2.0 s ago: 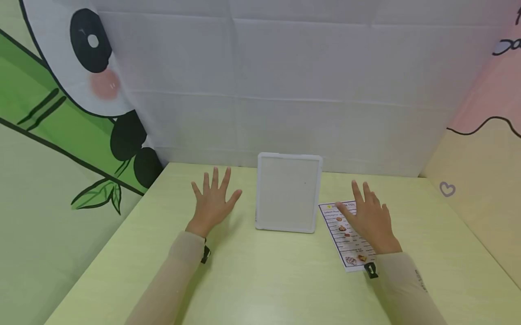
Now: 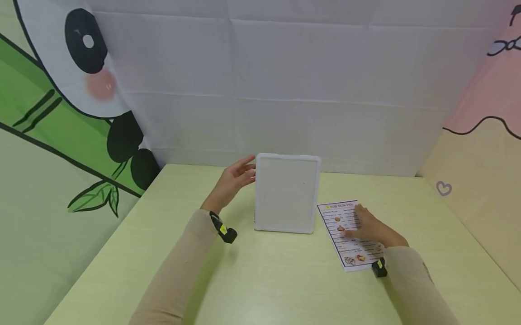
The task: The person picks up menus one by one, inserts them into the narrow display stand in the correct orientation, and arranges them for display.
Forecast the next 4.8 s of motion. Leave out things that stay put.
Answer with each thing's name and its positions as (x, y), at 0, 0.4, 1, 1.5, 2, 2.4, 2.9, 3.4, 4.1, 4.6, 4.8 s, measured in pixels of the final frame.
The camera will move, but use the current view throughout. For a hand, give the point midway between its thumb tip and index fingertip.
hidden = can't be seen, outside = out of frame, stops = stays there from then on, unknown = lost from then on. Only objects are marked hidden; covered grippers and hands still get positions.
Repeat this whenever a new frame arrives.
right hand: (340, 219) (340, 220) (341, 220) (342, 220) (342, 221) (342, 224) (341, 223) (346, 221) (349, 216) stops

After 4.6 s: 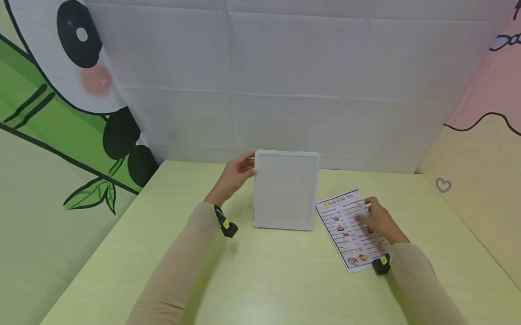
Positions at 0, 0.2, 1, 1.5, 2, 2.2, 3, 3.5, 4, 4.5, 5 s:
printed dim sum menu sheet: (353, 230) (353, 230) (350, 229) (349, 227) (349, 224) (351, 223) (350, 218) (350, 213) (350, 206) (350, 201) (349, 194)
right hand: (351, 209) (351, 209) (351, 209) (350, 208) (352, 204) (353, 202) (356, 197) (357, 193) (358, 189) (357, 183) (357, 180)

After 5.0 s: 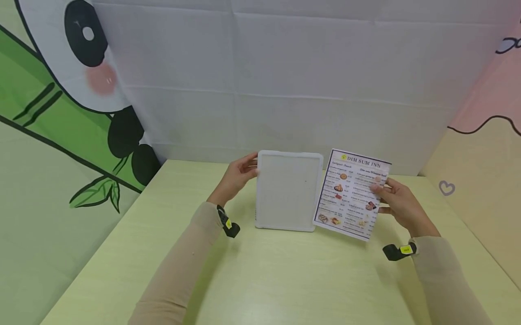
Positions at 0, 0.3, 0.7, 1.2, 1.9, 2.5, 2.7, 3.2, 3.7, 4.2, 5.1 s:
printed dim sum menu sheet: (352, 196) (352, 192) (353, 193) (354, 193) (349, 184) (343, 175) (339, 171) (332, 162) (326, 150) (319, 142) (314, 127)
right hand: (360, 182) (362, 178) (360, 178) (361, 177) (356, 168) (351, 160) (348, 157) (341, 149) (336, 139) (330, 132) (327, 120)

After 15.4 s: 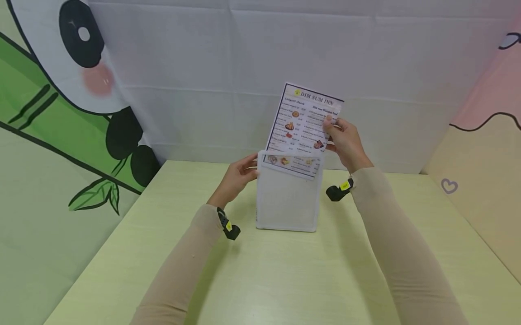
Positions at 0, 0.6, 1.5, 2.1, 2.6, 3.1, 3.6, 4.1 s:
printed dim sum menu sheet: (302, 133) (300, 136) (300, 137) (298, 140) (295, 145) (295, 147) stops
right hand: (314, 120) (311, 124) (309, 125) (308, 127) (305, 131) stops

